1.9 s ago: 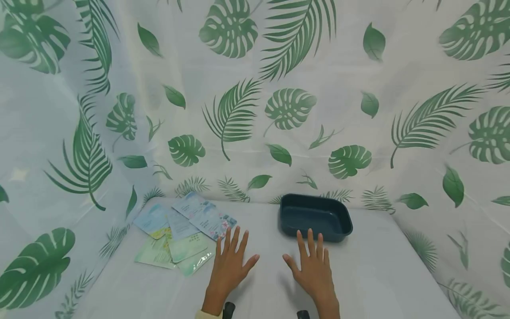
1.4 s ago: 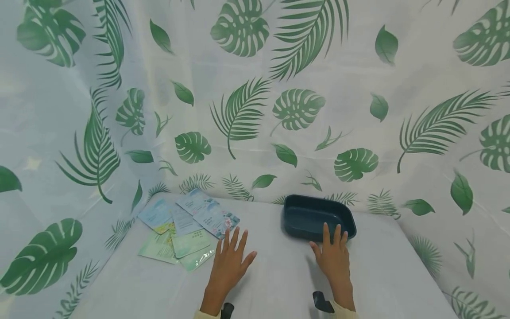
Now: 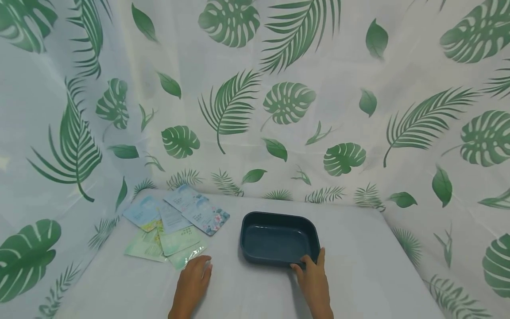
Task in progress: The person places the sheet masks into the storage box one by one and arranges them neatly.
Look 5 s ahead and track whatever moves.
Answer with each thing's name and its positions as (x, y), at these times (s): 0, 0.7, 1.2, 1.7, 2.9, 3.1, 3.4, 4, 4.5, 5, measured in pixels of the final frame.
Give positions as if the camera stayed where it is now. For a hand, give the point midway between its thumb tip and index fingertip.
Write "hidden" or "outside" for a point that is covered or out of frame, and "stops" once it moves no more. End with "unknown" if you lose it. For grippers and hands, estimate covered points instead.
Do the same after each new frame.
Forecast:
blue floral sheet mask packet: (206, 216) (206, 216) (206, 216) (210, 216) (222, 207) (242, 212) (254, 231) (265, 243) (274, 248) (278, 250)
left hand: (221, 262) (219, 250) (207, 221) (208, 216) (222, 201) (239, 204) (256, 221) (259, 237) (266, 248) (271, 246)
right hand: (306, 263) (312, 250) (310, 255) (309, 254) (312, 251) stops

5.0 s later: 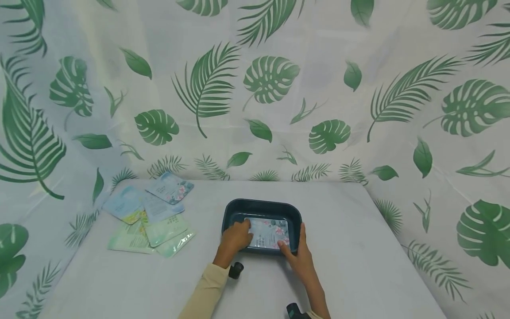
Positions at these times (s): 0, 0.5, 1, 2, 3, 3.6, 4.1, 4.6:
left hand: (260, 230) (255, 232) (258, 231) (258, 226) (261, 223) (206, 223) (174, 237) (169, 237)

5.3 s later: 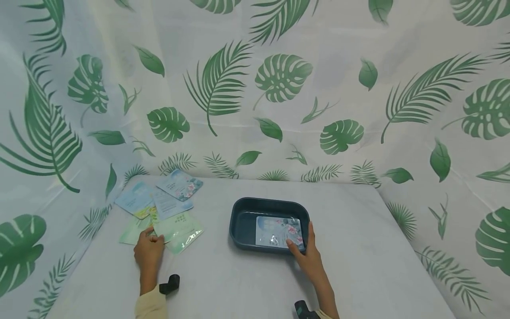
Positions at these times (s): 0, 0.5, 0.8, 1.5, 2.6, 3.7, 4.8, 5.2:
green sheet mask packet: (174, 225) (170, 229) (169, 230) (158, 232) (152, 237) (148, 241) (181, 233) (202, 232)
left hand: (165, 231) (162, 232) (162, 235) (159, 235) (152, 236) (142, 244) (174, 232) (195, 228)

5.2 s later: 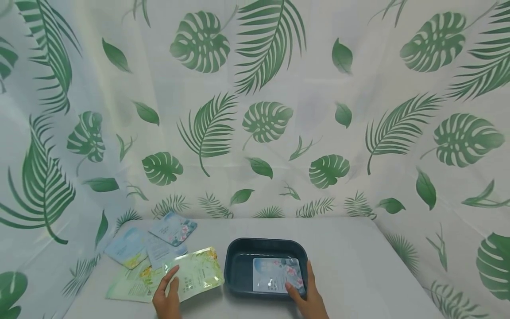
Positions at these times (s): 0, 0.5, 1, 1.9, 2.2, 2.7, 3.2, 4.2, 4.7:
green sheet mask packet: (194, 274) (220, 272) (237, 271) (255, 266) (259, 269) (265, 271) (265, 270) (272, 269) (273, 270)
left hand: (187, 270) (214, 265) (235, 265) (253, 256) (254, 260) (256, 266) (255, 259) (260, 259) (261, 259)

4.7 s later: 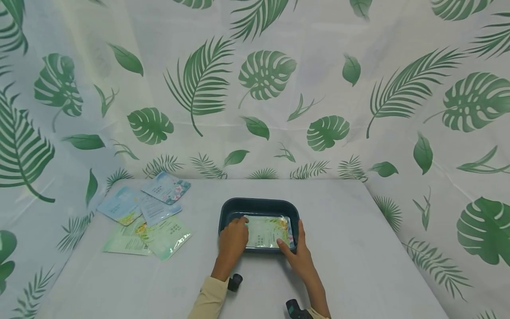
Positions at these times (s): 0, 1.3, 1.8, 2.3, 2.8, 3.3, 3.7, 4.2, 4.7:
green sheet mask packet: (166, 237) (166, 237) (166, 237) (166, 237) (166, 237) (166, 234) (167, 236) (172, 238) (175, 241)
left hand: (256, 223) (257, 225) (256, 223) (258, 224) (202, 223) (171, 228) (170, 228) (175, 235) (172, 240)

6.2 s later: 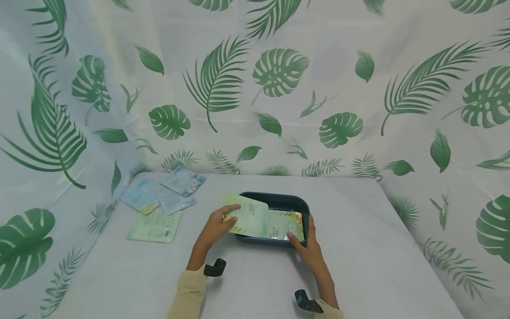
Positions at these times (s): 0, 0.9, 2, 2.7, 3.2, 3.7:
green sheet mask packet: (248, 216) (271, 222) (272, 222) (277, 223) stops
left hand: (248, 211) (260, 216) (261, 214) (263, 215) (267, 218) (267, 219)

